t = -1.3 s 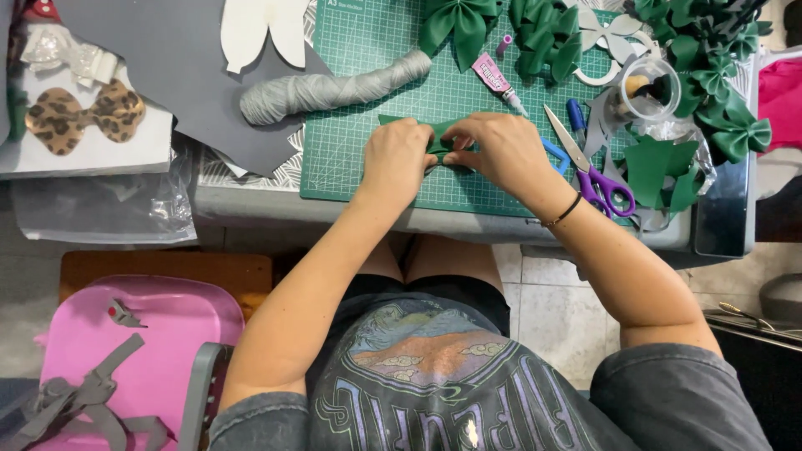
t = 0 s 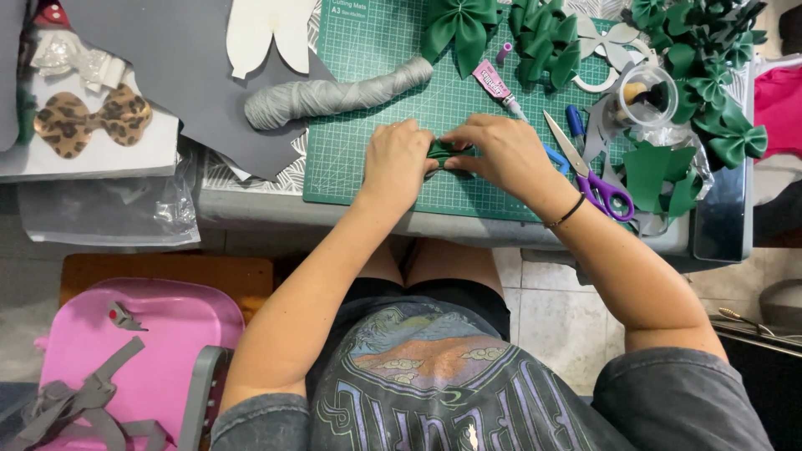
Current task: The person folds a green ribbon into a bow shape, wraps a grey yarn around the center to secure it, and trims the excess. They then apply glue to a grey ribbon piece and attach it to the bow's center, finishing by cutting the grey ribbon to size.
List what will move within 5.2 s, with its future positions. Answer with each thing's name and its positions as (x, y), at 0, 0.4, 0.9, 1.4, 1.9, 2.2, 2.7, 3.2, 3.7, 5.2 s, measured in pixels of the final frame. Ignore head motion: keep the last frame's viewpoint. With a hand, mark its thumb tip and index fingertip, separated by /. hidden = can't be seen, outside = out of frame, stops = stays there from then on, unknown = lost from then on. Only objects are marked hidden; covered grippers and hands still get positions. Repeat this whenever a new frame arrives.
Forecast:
green ribbon bow piece: (441, 152) (441, 154) (445, 154) (453, 149) (451, 151) (442, 148) (437, 156) (439, 171) (451, 153) (442, 159)
left hand: (436, 168)/(428, 147) (438, 166)/(423, 151) (446, 174)/(436, 151) (444, 164)/(431, 159) (440, 167)/(437, 151) (438, 169)/(415, 112) (436, 227)/(439, 219) (458, 149)/(443, 131) (433, 132)/(439, 124) (431, 177)/(433, 159)
right hand: (452, 164)/(451, 144) (454, 165)/(455, 146) (452, 166)/(455, 151) (493, 143)/(495, 116) (497, 179)/(500, 165) (482, 182)/(485, 164) (487, 145)/(479, 133) (450, 190)/(482, 142) (481, 145)/(500, 103) (457, 180)/(453, 162)

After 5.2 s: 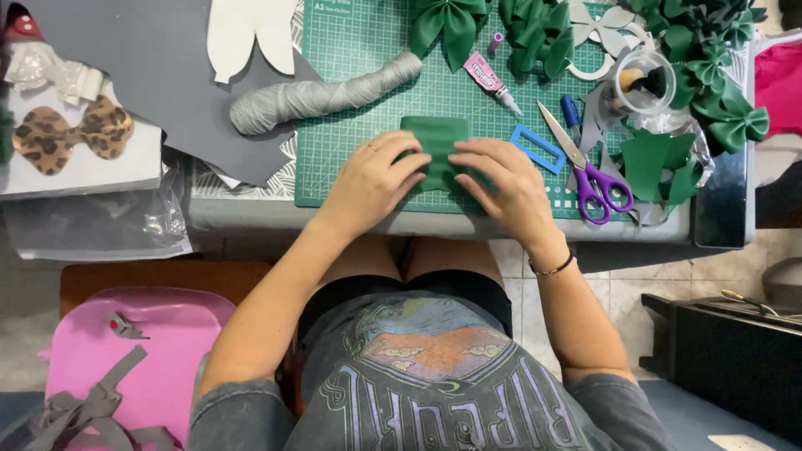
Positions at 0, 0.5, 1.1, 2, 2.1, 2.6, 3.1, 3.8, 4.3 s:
green ribbon bow piece: (436, 155) (436, 147) (437, 143) (437, 136) (436, 134) (435, 130) (437, 122) (435, 129) (441, 130)
left hand: (425, 175)/(427, 156) (430, 184)/(424, 176) (428, 174)/(419, 174) (424, 149)/(416, 168) (430, 156)/(418, 162) (429, 153)/(419, 147) (432, 131)/(423, 139) (430, 137)/(423, 134) (428, 120)/(421, 133)
right hand: (452, 177)/(447, 159) (446, 184)/(447, 173) (448, 175)/(446, 164) (448, 162)/(455, 157) (444, 156)/(451, 150) (447, 156)/(445, 138) (444, 145)/(449, 139) (447, 143)/(443, 125) (447, 143)/(448, 126)

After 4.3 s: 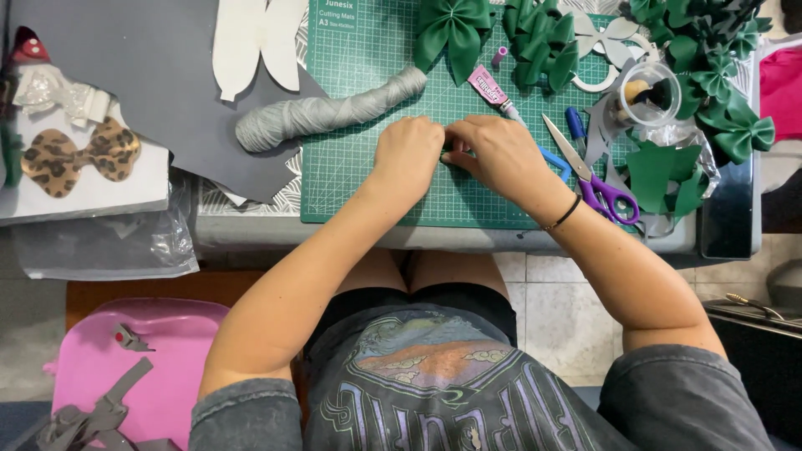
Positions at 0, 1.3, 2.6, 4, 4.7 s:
green ribbon bow piece: (445, 147) (442, 144) (453, 156) (454, 155) (458, 171)
left hand: (432, 137)/(425, 150) (429, 142)/(423, 157) (440, 154)/(428, 152) (428, 142)/(432, 143) (442, 149)/(436, 152)
right hand: (451, 161)/(452, 144) (450, 157)/(454, 144) (448, 155)/(450, 139) (485, 153)/(489, 131) (446, 161)/(461, 111)

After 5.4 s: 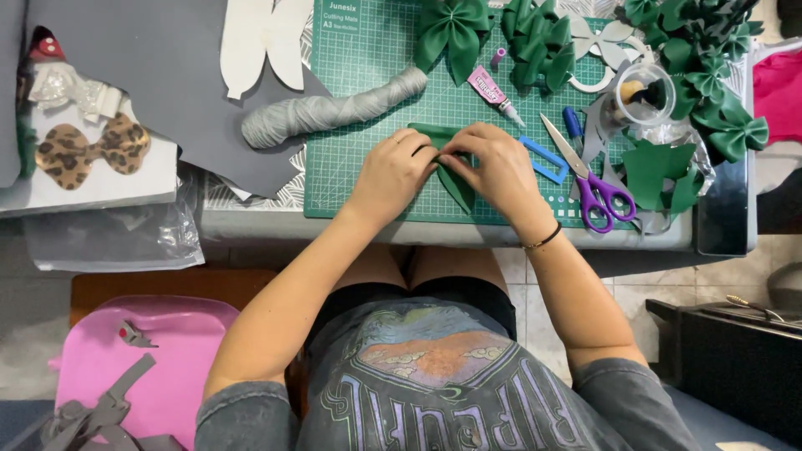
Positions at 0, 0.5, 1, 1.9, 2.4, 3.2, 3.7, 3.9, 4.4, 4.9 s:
green ribbon bow piece: (444, 158) (439, 148) (439, 149) (440, 139) (438, 133) (438, 126) (441, 131) (445, 135) (446, 136) (438, 134)
left hand: (438, 162)/(433, 154) (432, 165)/(424, 165) (430, 180)/(419, 182) (442, 159)/(425, 167) (444, 160)/(422, 160) (445, 144)/(420, 146) (440, 137)/(426, 140) (439, 127)/(426, 136) (430, 124)/(427, 142) (438, 145)/(424, 139)
right hand: (443, 159)/(446, 153) (443, 171)/(444, 159) (448, 183)/(446, 178) (449, 169)/(450, 158) (448, 159)/(449, 146) (447, 146)/(450, 138) (450, 145)/(446, 128) (450, 146)/(447, 126) (450, 147)/(451, 132) (449, 146)/(452, 134)

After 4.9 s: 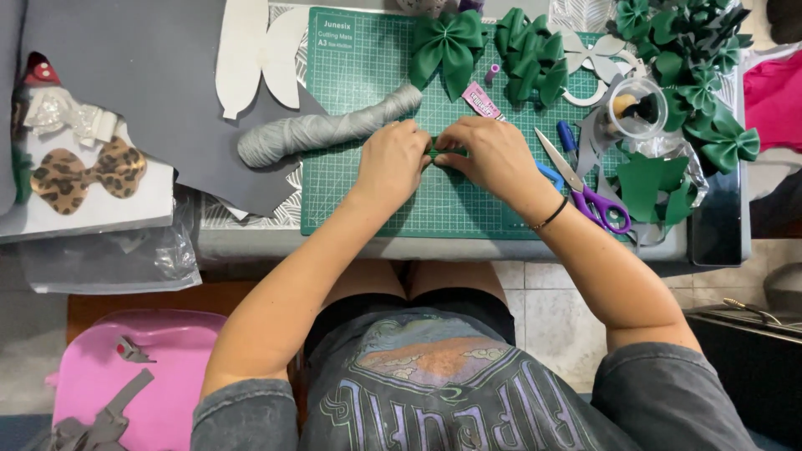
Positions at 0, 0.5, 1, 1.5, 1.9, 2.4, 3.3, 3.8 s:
green ribbon bow piece: (432, 149) (433, 147) (434, 153) (444, 159) (450, 158) (432, 185) (302, 167) (320, 162)
grey yarn skein: (330, 130) (330, 130) (330, 130) (330, 130) (330, 130) (330, 130) (330, 130) (346, 155)
left hand: (432, 158)/(419, 153) (429, 160)/(421, 141) (430, 158)/(423, 148) (446, 158)/(430, 152) (427, 156)/(423, 157) (422, 182)/(417, 173) (300, 181)/(300, 175) (315, 173)/(312, 164)
right hand: (443, 161)/(445, 149) (443, 161)/(441, 140) (442, 162)/(442, 145) (441, 159)/(443, 146) (442, 165)/(443, 140) (495, 136)/(499, 115) (431, 90)/(427, 94) (564, 10)/outside

